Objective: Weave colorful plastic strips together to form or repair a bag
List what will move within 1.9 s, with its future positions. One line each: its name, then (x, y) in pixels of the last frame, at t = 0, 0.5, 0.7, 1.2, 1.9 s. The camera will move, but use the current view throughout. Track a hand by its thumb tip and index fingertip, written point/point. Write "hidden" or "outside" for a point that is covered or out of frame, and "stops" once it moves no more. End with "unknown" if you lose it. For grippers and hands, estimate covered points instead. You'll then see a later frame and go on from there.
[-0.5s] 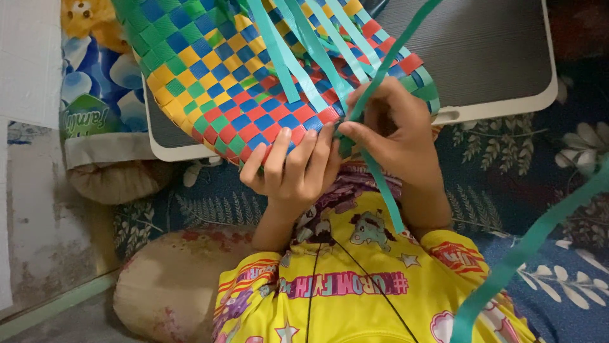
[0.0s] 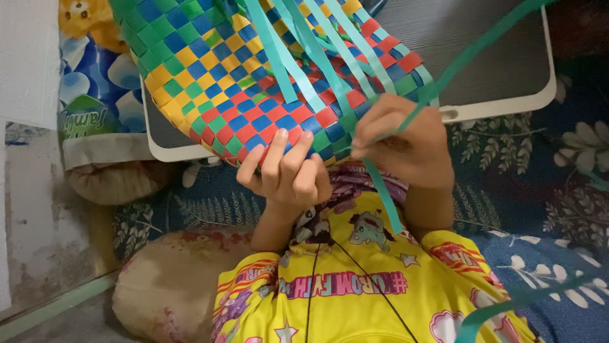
long teal plastic strip: (447, 74) (474, 97) (474, 130) (470, 141) (479, 185)
left hand: (313, 161)/(313, 159) (277, 174)/(303, 193) (280, 172)/(307, 192) (283, 177)/(307, 181) (291, 171)/(311, 166)
right hand: (350, 144)/(355, 144) (371, 158)/(347, 161) (368, 173)/(345, 175) (361, 182)/(343, 180) (355, 191)/(346, 189)

